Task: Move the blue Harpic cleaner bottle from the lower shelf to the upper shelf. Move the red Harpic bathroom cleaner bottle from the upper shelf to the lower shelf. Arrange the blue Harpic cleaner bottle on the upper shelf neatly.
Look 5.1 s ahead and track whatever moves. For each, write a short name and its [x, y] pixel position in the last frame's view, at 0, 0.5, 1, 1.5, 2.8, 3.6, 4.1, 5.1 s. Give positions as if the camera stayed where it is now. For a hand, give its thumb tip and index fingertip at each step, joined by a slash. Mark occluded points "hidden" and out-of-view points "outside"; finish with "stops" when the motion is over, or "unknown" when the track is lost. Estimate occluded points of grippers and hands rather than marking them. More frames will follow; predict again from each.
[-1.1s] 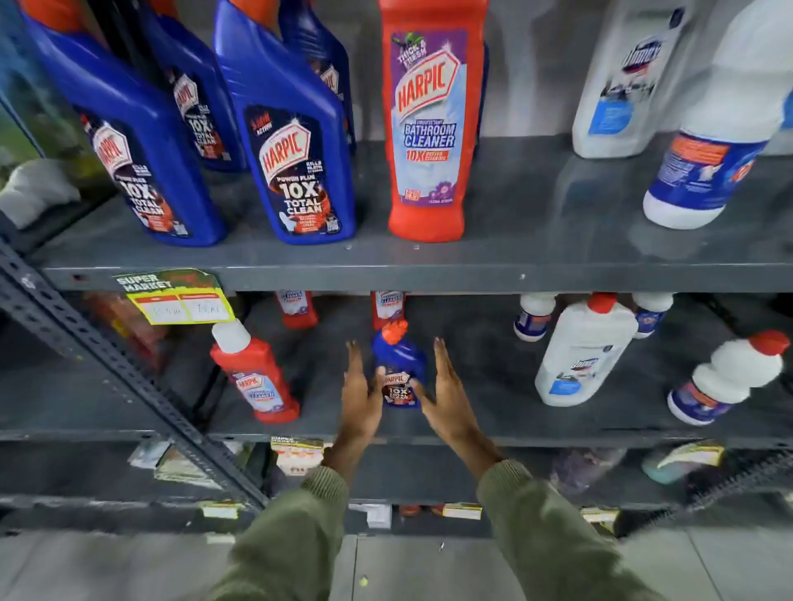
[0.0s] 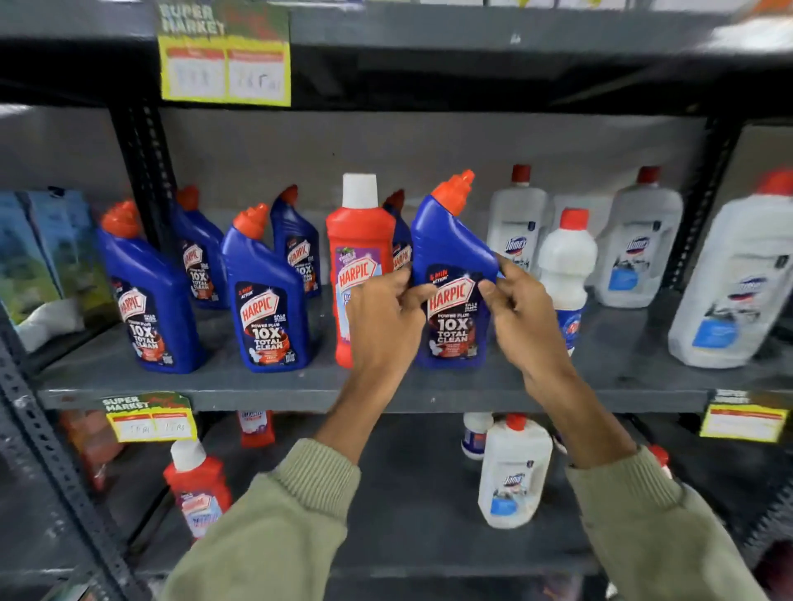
blue Harpic cleaner bottle: [451, 285] [447, 304] [451, 297] [451, 297] [451, 297] [451, 297] [398, 299] [375, 297]
red Harpic bathroom cleaner bottle: [357, 266] [357, 266] [363, 279] [358, 311] [336, 488] [341, 480] stops
left hand: [424, 287]/[425, 290] [436, 298]/[425, 308] [339, 281]/[335, 274] [319, 339]/[334, 330] [316, 502]/[318, 491] [413, 307]/[404, 290] [376, 307]/[376, 310] [484, 314]/[464, 279]
right hand: [481, 286]/[474, 256] [472, 301]/[476, 274] [372, 305]/[394, 263] [376, 353]/[376, 326] [346, 504]/[350, 483] [488, 301]/[513, 272] [413, 315]/[417, 305] [550, 287]/[588, 259]

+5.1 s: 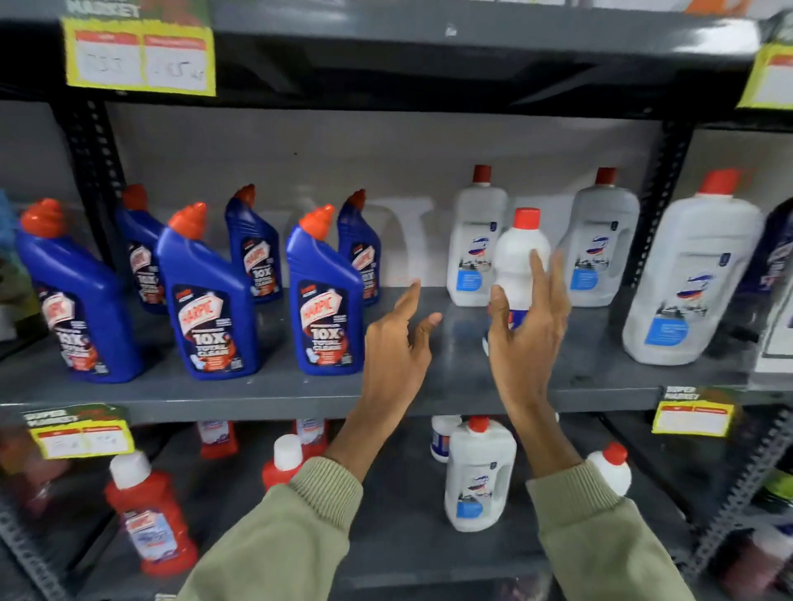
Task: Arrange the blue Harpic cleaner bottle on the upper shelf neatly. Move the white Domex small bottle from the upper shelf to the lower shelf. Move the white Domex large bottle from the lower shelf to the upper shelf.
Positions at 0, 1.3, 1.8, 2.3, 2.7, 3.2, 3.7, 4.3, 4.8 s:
small white Domex bottle: [518, 275] [441, 482] [409, 497] [415, 494] stops
large white Domex bottle: [478, 475] [478, 475] [478, 475] [478, 475] [478, 471] [523, 498] [568, 309] [520, 275] [519, 269]
left hand: [434, 315]/[415, 279] [422, 506]/[431, 472] [403, 515]/[409, 501] [443, 497]/[424, 469] [461, 482]/[451, 467] [495, 524]/[503, 497] [530, 305]/[521, 275] [495, 264]/[487, 251] [460, 422]/[466, 417]
right hand: [499, 286]/[537, 257] [450, 496]/[446, 466] [412, 493]/[414, 480] [484, 498]/[481, 488] [505, 469]/[499, 455] [570, 498]/[554, 477] [617, 305]/[596, 287] [557, 263]/[545, 258] [562, 392]/[549, 388]

